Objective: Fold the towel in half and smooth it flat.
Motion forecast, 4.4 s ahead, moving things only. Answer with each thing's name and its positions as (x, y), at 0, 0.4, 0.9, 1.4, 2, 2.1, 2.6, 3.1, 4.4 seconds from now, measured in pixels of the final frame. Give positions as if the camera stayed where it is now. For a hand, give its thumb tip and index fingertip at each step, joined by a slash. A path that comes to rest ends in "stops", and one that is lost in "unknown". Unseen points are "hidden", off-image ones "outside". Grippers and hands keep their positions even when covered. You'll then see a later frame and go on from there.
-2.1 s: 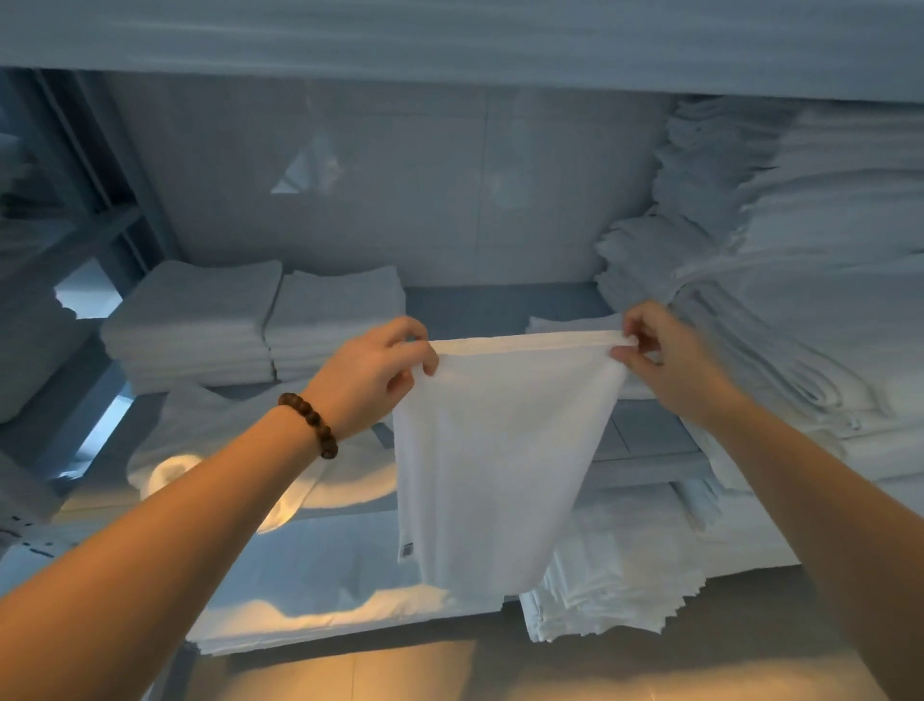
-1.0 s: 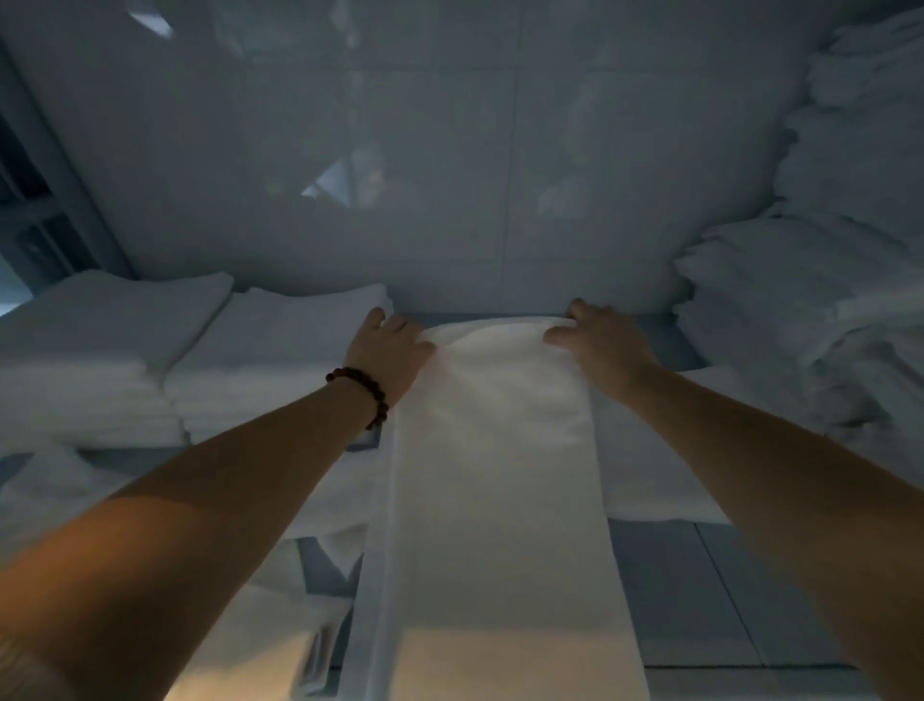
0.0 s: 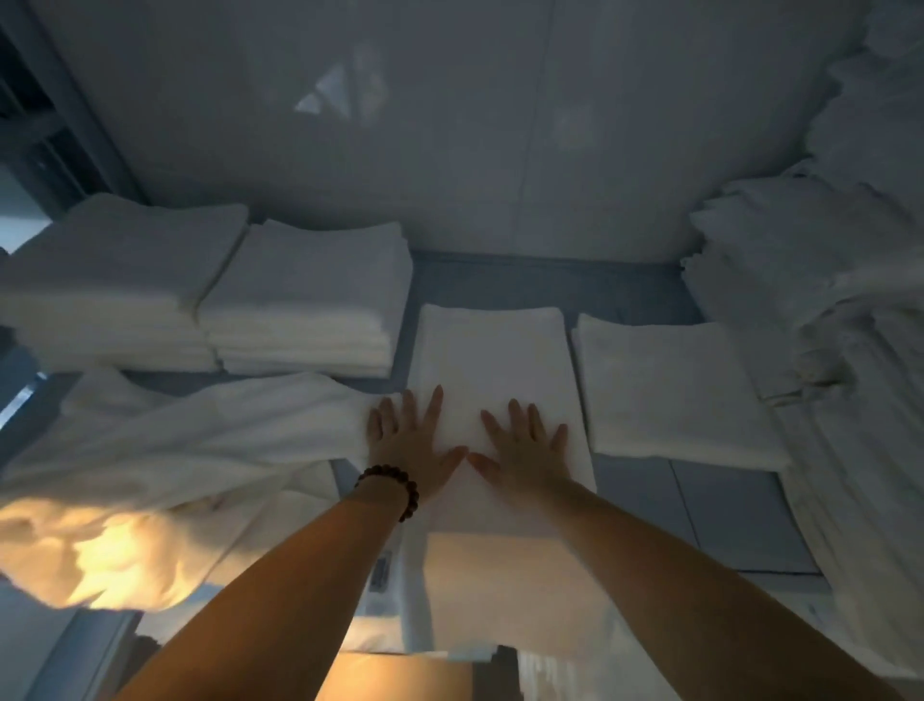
white towel: (498, 441) (489, 446) (490, 440) (488, 403) (490, 404) (488, 407) (491, 401) (499, 426) (491, 416)
left hand: (461, 441)/(432, 386) (399, 460)/(376, 409) (474, 486)/(465, 436) (482, 432)/(471, 388) (459, 576)/(485, 526) (439, 551)/(479, 516) (416, 512)/(456, 470) (447, 570)/(460, 521) (441, 385)/(450, 381)
right hand: (473, 451)/(488, 408) (461, 474)/(487, 420) (483, 467)/(496, 428) (487, 414)/(496, 381) (533, 577)/(539, 501) (560, 558)/(558, 500) (593, 538)/(557, 474) (565, 586)/(546, 516) (496, 413)/(503, 375)

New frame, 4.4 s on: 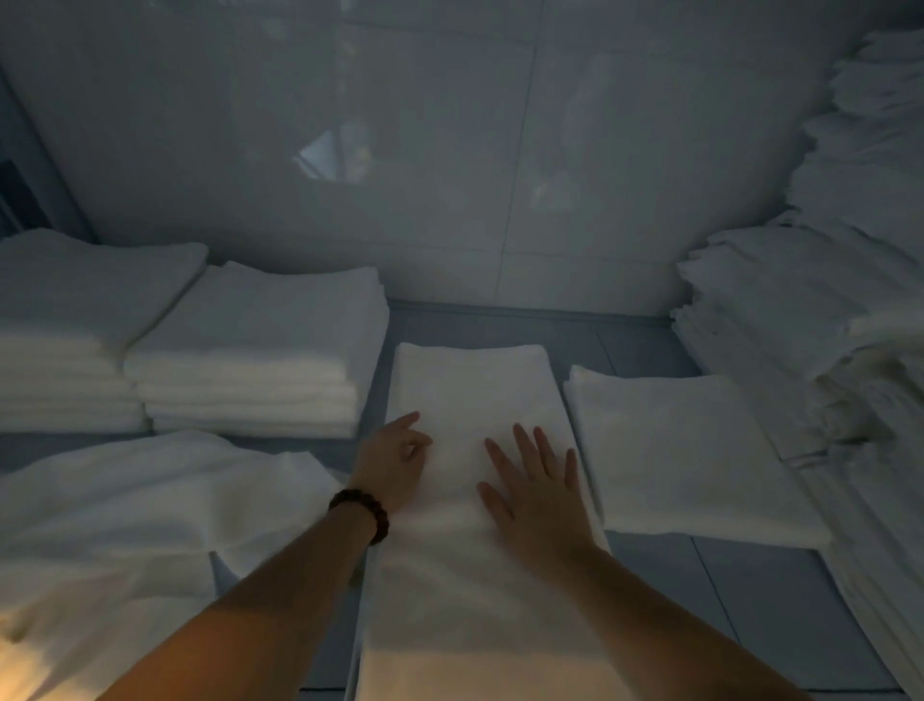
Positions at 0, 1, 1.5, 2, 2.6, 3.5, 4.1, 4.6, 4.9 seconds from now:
white towel: (476, 484) (465, 474) (476, 469) (471, 492) (468, 505) (465, 518) (464, 529) (454, 641) outside
left hand: (417, 446)/(428, 442) (403, 390)/(402, 380) (452, 390)/(442, 361) (465, 450)/(459, 411) (467, 560)/(463, 499) (467, 660)/(454, 567) outside/(412, 640) outside outside
right hand: (483, 480)/(490, 433) (472, 427)/(478, 392) (480, 384)/(488, 358) (478, 436)/(481, 401) (481, 561)/(488, 505) (482, 641)/(483, 569) outside/(550, 649) outside outside

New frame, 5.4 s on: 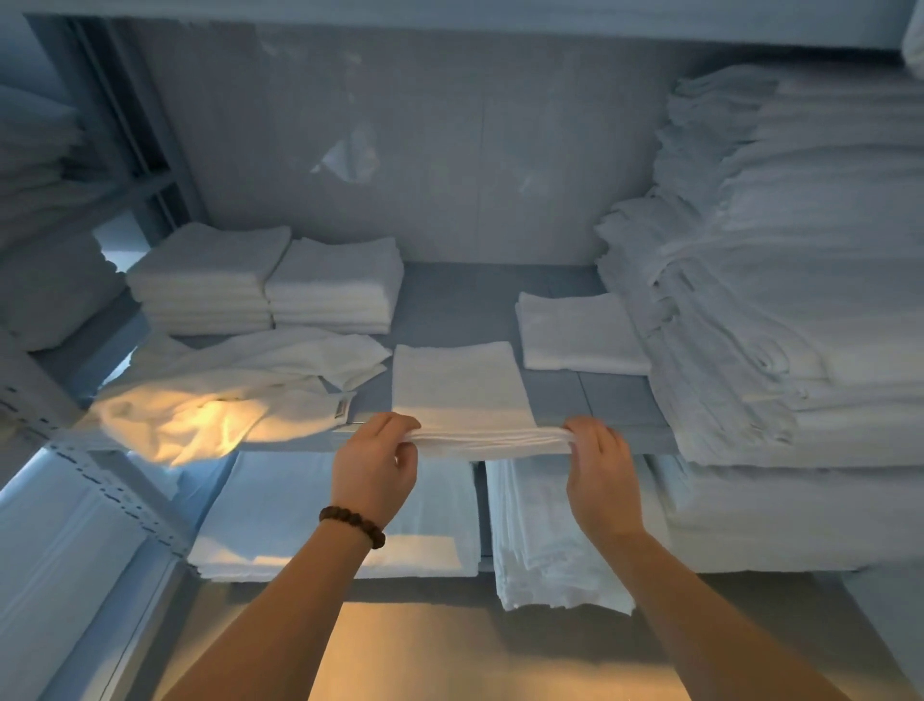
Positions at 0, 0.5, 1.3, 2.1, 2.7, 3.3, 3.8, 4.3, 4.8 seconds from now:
white towel: (465, 412) (475, 396) (468, 421) (464, 399) (464, 401) (463, 405) (456, 412) (471, 366) (559, 298)
left hand: (400, 445)/(416, 431) (396, 355)/(397, 329) (401, 353)/(408, 336) (450, 353)/(449, 332) (444, 385)/(435, 360) (428, 383)/(426, 365) (414, 382)/(421, 372) (431, 340)/(439, 323) (532, 282)/(542, 269)
right hand: (577, 459)/(565, 429) (553, 342)/(549, 329) (508, 347)/(503, 331) (457, 351)/(459, 333) (476, 385)/(489, 359) (492, 374)/(499, 358) (500, 386)/(492, 373) (509, 355)/(502, 327) (615, 283)/(608, 269)

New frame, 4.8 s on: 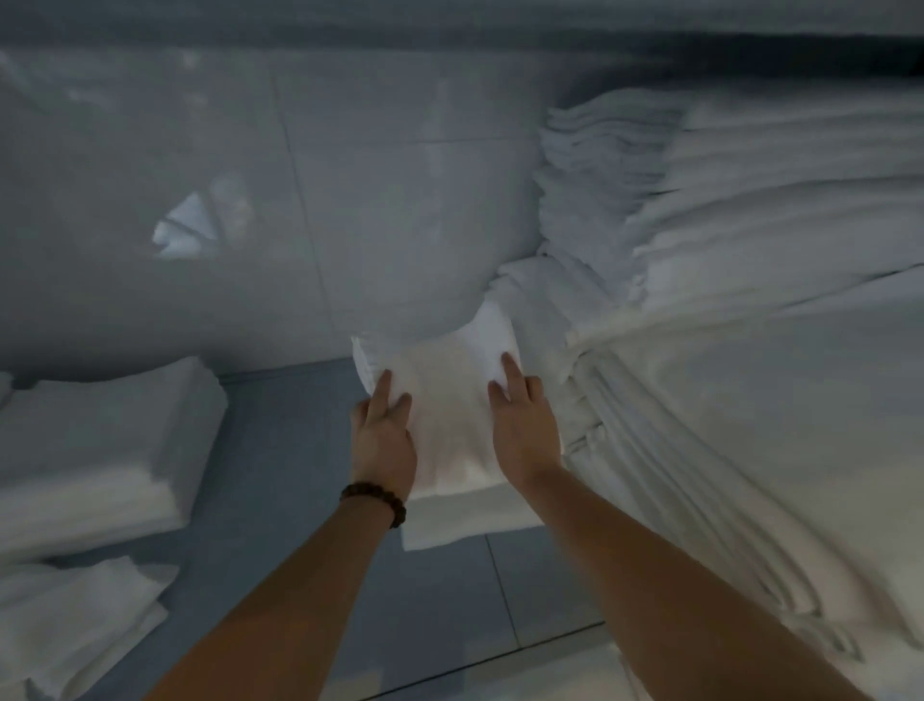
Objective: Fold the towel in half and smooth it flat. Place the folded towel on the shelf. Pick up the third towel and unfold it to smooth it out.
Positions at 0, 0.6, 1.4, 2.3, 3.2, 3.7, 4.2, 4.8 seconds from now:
white towel: (448, 408) (471, 456) (480, 442) stops
white towel: (72, 622) (72, 622) (72, 622) (72, 622) outside outside (97, 575) (249, 611)
left hand: (388, 426)/(402, 398) (439, 471)/(429, 451) (143, 649)/(102, 624) outside outside outside outside (163, 580)/(187, 561)
right hand: (511, 411)/(498, 386) (520, 454)/(515, 433) (287, 556)/(300, 510) outside outside outside (117, 470)/(132, 464) (321, 561)/(310, 550)

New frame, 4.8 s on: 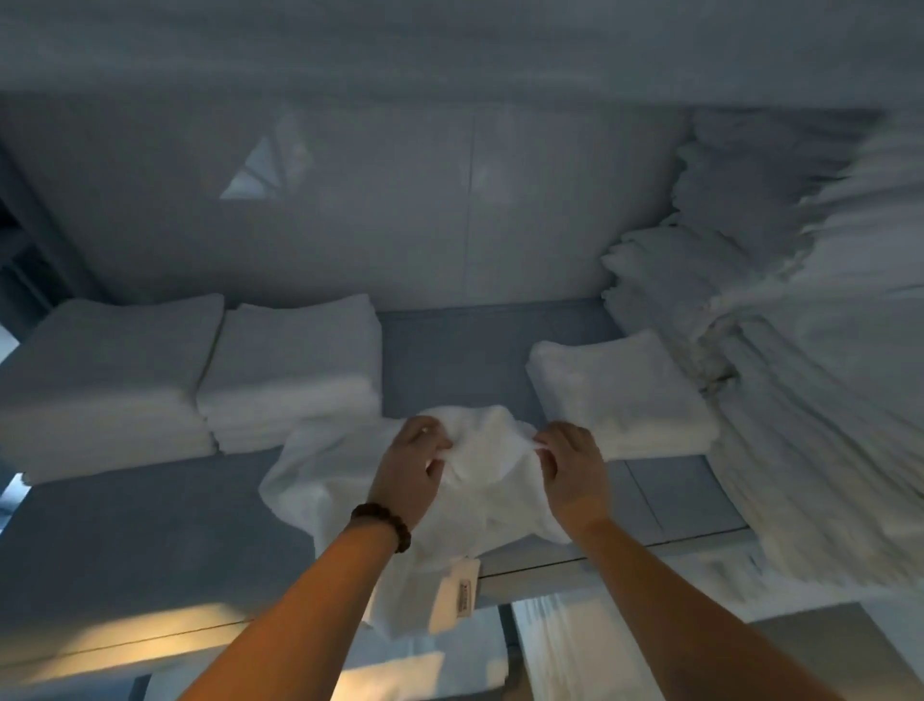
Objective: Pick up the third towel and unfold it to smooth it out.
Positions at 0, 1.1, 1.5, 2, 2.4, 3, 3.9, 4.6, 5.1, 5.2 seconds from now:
white towel: (440, 499) (420, 517) (409, 508) (405, 482) (420, 477) (421, 453) (396, 467) (400, 459) (399, 469) (396, 472)
left hand: (431, 458)/(447, 446) (415, 435)/(422, 442) (378, 379)/(389, 363) (378, 386)/(370, 378) (348, 389)/(361, 388) (299, 379)/(298, 375) (326, 398)/(335, 388) (287, 397)/(302, 384) (311, 426)/(309, 425) (295, 418)/(287, 425)
right hand: (545, 456)/(538, 447) (409, 446)/(415, 435) (372, 392)/(394, 400) (408, 346)/(425, 357) (474, 343)/(489, 354) (490, 333)/(495, 339) (375, 375)/(378, 384) (421, 347)/(430, 355) (422, 355)/(429, 362) (421, 358)/(430, 368)

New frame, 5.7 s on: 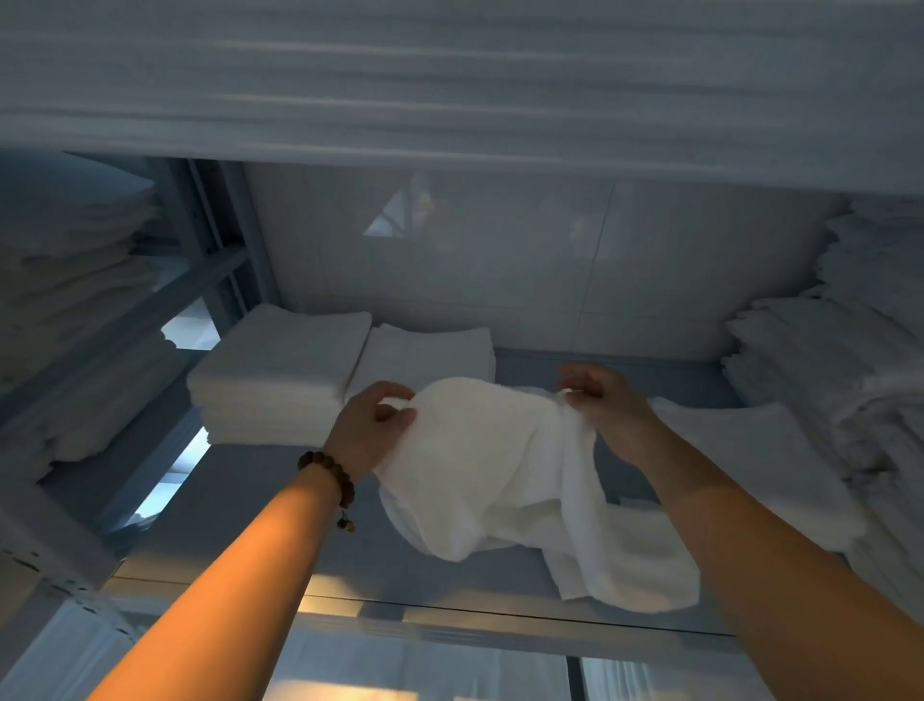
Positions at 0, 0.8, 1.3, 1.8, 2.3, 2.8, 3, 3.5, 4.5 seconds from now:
white towel: (513, 484) (523, 480) (533, 500) (503, 481) (508, 495) (501, 505) (498, 509) (496, 506) (322, 606)
left hand: (412, 406)/(415, 396) (459, 372)/(458, 361) (528, 414)/(526, 415) (452, 371)/(450, 366) (493, 412)/(495, 371) (506, 414)/(496, 371) (497, 431)/(498, 388) (423, 416)/(440, 415) (242, 431)/(285, 429)
right hand: (568, 397)/(560, 376) (583, 446)/(589, 450) (535, 414)/(537, 409) (597, 449)/(610, 463) (523, 430)/(517, 411) (488, 419)/(500, 416) (480, 423)/(488, 420) (456, 450)/(450, 443) (407, 555)/(426, 554)

